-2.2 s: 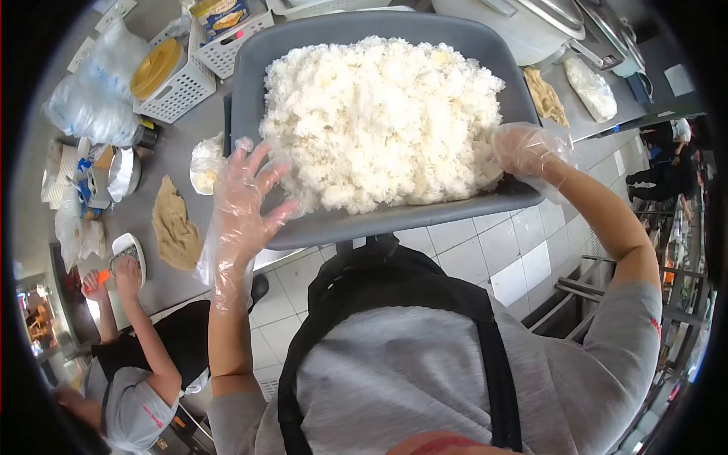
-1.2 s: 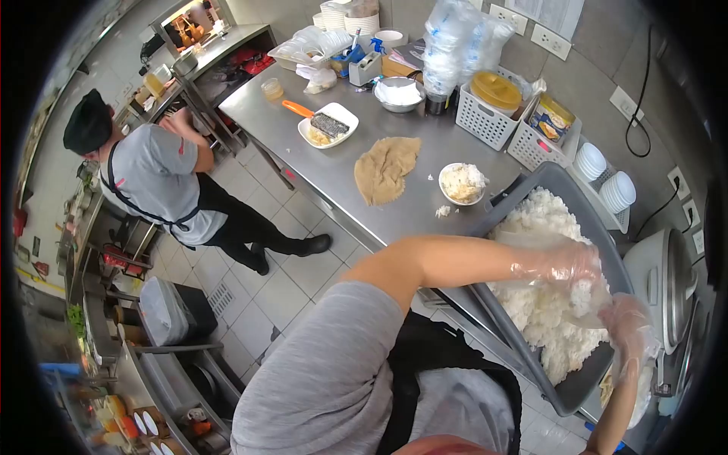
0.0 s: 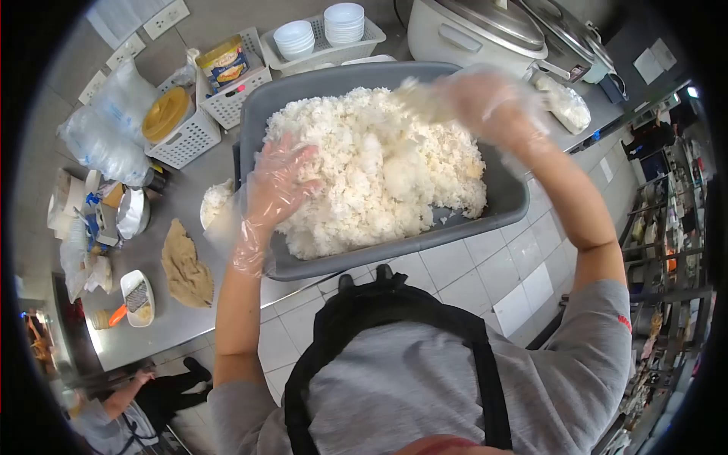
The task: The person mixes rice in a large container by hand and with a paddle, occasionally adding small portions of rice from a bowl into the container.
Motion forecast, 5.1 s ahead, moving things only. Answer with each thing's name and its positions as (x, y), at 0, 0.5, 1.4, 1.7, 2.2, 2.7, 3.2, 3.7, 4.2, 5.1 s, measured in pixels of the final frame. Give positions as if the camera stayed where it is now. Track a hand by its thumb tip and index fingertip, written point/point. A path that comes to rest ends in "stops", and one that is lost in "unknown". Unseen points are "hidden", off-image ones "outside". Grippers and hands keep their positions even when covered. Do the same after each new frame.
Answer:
white plastic rice paddle: (438, 100) (440, 128) (322, 61) stops
heap of cooked white rice: (373, 171) (356, 172) (364, 160) (381, 150) (404, 150) (422, 160) (394, 155) (399, 153) (414, 157) (367, 154)
left hand: (316, 188)/(314, 147) (327, 184)/(291, 116) (312, 174)/(291, 131) (396, 190)/(369, 137) (407, 137)/(382, 71) (383, 99)/(363, 58) (405, 211)/(384, 120) (436, 182)/(409, 107) (426, 111)/(419, 68) (419, 215)/(395, 149)
right hand: (451, 100)/(456, 100) (446, 111)/(449, 109) (401, 72)/(400, 67) (414, 88)/(404, 97) (409, 79)/(392, 87) (398, 89)/(382, 86) (451, 132)/(441, 120) (438, 110)/(420, 123) (447, 87)/(438, 74) (434, 128)/(411, 136)

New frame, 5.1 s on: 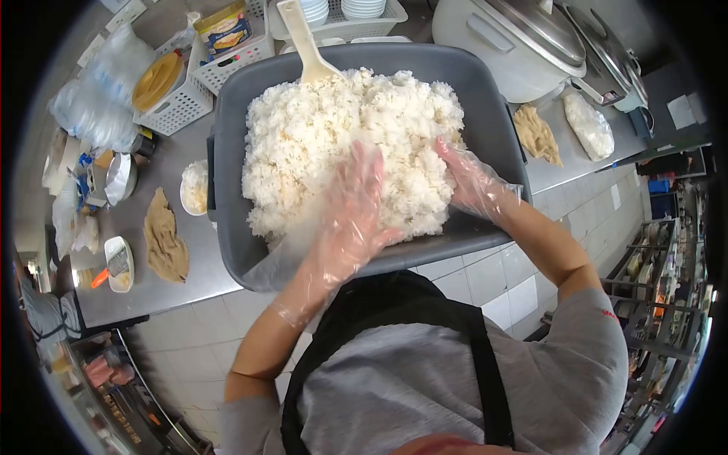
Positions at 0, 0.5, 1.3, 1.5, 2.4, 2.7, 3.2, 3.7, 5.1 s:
white plastic rice paddle: (306, 45) (306, 45) (303, 58) (395, 31) (469, 136) (478, 132) (458, 181) (440, 183) (396, 72)
heap of cooked white rice: (350, 157) (361, 178) (339, 182) (339, 182) (371, 172) (377, 172) (373, 173) (366, 176) (340, 189)
left hand: (400, 233)/(383, 156) (407, 113)/(406, 68) (261, 173)/(257, 166) (260, 170)/(260, 163) (265, 173)/(263, 168) (266, 174)/(266, 166) (267, 173)/(265, 168) (262, 170)/(259, 163) (236, 152)/(211, 146)
right hand: (437, 136)/(411, 137) (427, 82)/(409, 68) (259, 28)/(272, 40) outside (498, 98)/(484, 82) (497, 114)/(489, 100) (462, 185)/(473, 187) (455, 180)/(456, 162) outside/(443, 15)

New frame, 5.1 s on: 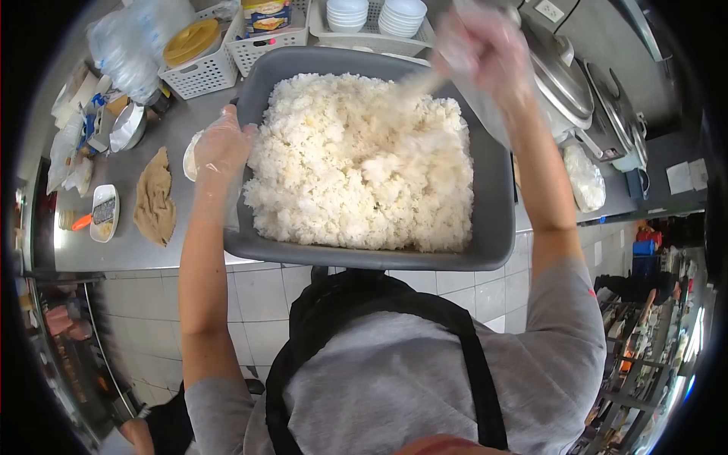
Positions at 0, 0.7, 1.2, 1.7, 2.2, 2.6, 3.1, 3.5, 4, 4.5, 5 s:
white plastic rice paddle: (421, 84) (453, 124) (335, 92) (358, 141) (479, 134) (480, 127) (494, 120) stops
heap of cooked white rice: (358, 163) (374, 167) (351, 178) (361, 185) (383, 173) (370, 174) (365, 176) (342, 167) (346, 173) (366, 179) (362, 167)
left hand: (251, 127)/(229, 115) (252, 123)/(230, 113) (253, 122)/(232, 114) (252, 121)/(231, 112) (284, 155)/(266, 121) (292, 165)/(283, 138) (292, 211)/(266, 145) (291, 190)/(244, 138) (308, 161)/(265, 101) (355, 106)/(359, 74) (290, 217)/(279, 138)
right hand: (473, 14)/(473, 44) (509, 90)/(506, 108) (374, 28)/(371, 43) (349, 129)/(360, 137) (526, 99)/(520, 109) (520, 87)/(511, 94) (302, 95)/(307, 75) (274, 94)/(273, 90) (285, 101)/(293, 105) (381, 83)/(398, 77) (335, 152)/(316, 111)

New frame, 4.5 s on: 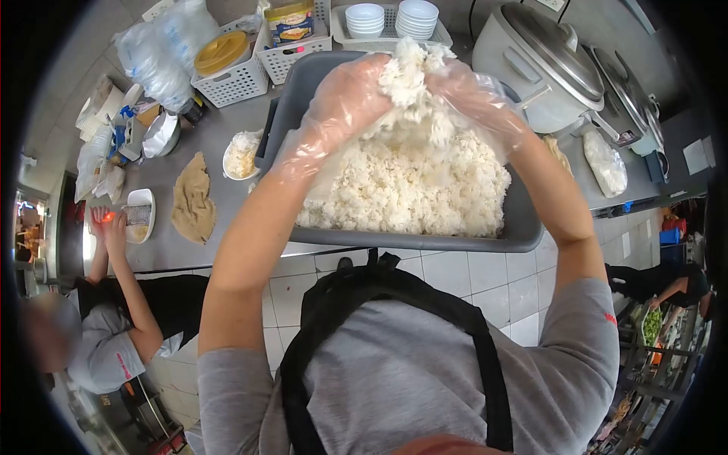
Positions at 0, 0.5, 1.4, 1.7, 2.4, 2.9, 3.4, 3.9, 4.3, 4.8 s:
white plastic rice paddle: (528, 101) (528, 101) (528, 101) (521, 110) (503, 134) (387, 168) (394, 156) (459, 91) (462, 189) (372, 208)
heap of cooked white rice: (407, 165) (400, 159) (398, 162) (406, 160) (392, 163) (391, 156) (393, 156) (401, 161) (380, 162) (385, 153)
left hand: (393, 99)/(393, 72) (335, 207)/(323, 133) (359, 93)/(346, 63) (347, 168)/(374, 120) (300, 175)/(298, 164) (311, 207)/(273, 133) (343, 166)/(331, 105) (353, 103)/(359, 85) (282, 175)/(291, 169) (290, 183)/(289, 144)
right hand: (414, 78)/(426, 74) (373, 146)/(352, 109) (378, 73)/(384, 55) (442, 90)/(447, 92) (535, 126)/(543, 129) (395, 173)/(404, 164) (407, 154)/(411, 157) (493, 67)/(493, 64) (497, 165)/(503, 159) (367, 219)/(372, 208)

